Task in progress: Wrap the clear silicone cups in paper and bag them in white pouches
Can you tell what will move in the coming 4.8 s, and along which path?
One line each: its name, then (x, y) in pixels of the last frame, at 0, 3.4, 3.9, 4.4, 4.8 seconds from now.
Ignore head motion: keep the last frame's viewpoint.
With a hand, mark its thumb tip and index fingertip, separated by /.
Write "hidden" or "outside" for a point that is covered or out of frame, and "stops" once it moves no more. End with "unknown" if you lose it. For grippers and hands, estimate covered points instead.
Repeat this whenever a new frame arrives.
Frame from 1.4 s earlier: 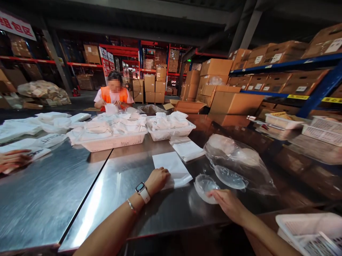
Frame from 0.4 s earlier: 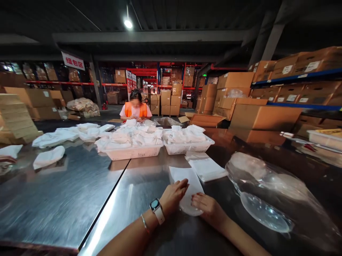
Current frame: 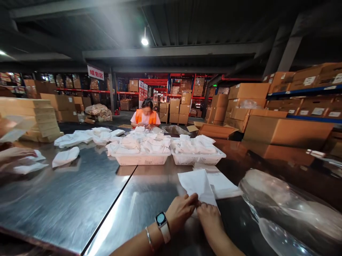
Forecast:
white pouch: (198, 188) (199, 198) (195, 194) (199, 201) (199, 198)
left hand: (193, 209)/(194, 209) (189, 207)/(181, 194) unknown

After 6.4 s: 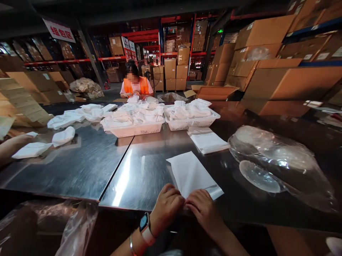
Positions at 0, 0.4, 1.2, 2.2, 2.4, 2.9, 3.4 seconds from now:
white pouch: (193, 176) (192, 177) (195, 182) (190, 174) (191, 174) (190, 173) (190, 169)
left hand: (184, 200)/(185, 204) (183, 198)/(184, 205) (186, 190)/(195, 183) (176, 169)/(179, 175) (176, 168)/(178, 175) (175, 170)/(178, 172) (194, 181)/(198, 167)
right hand: (188, 199)/(188, 206) (201, 192)/(199, 198) unknown

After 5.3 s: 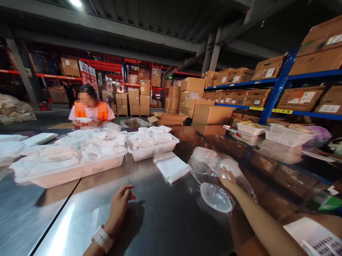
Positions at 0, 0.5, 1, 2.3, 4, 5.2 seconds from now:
clear silicone cup: (216, 197) (217, 192) (220, 186) outside hidden hidden
white pouch: (173, 167) (174, 164) (165, 169) (174, 210) (187, 220) (175, 220)
left hand: (131, 187)/(134, 187) (172, 186)/(174, 176) (162, 183)/(166, 177) (172, 224)/(172, 216) (199, 247)/(198, 249) (163, 234)/(156, 217)

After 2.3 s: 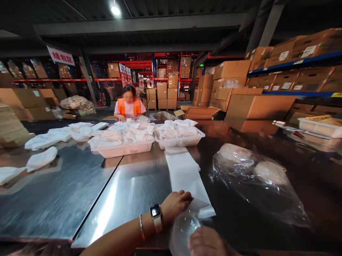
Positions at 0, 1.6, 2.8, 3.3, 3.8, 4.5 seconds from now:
white pouch: (192, 193) (201, 201) (190, 197) (191, 198) (191, 200) (188, 198)
left hand: (190, 207)/(191, 202) (213, 231)/(212, 233) (181, 210)/(176, 197) (182, 212)/(171, 193) (183, 213)/(172, 193) (181, 208)/(165, 191)

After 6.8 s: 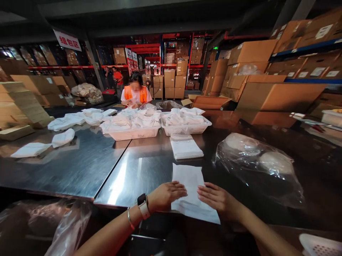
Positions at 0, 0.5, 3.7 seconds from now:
left hand: (182, 201)/(190, 194) (172, 189)/(173, 201) (183, 153)/(185, 153)
right hand: (207, 199)/(197, 196) (211, 193)/(207, 201) unknown

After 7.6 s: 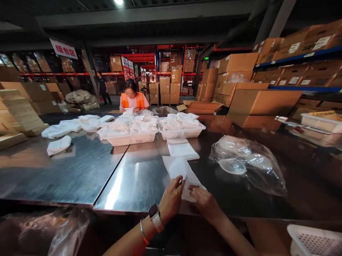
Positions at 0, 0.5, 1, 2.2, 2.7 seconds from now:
white pouch: (182, 175) (175, 176) (174, 179) (174, 182) (176, 186)
left hand: (175, 191)/(186, 180) (174, 195)/(188, 182) (165, 196)/(165, 185) (162, 197)/(157, 183) (162, 203)/(161, 191)

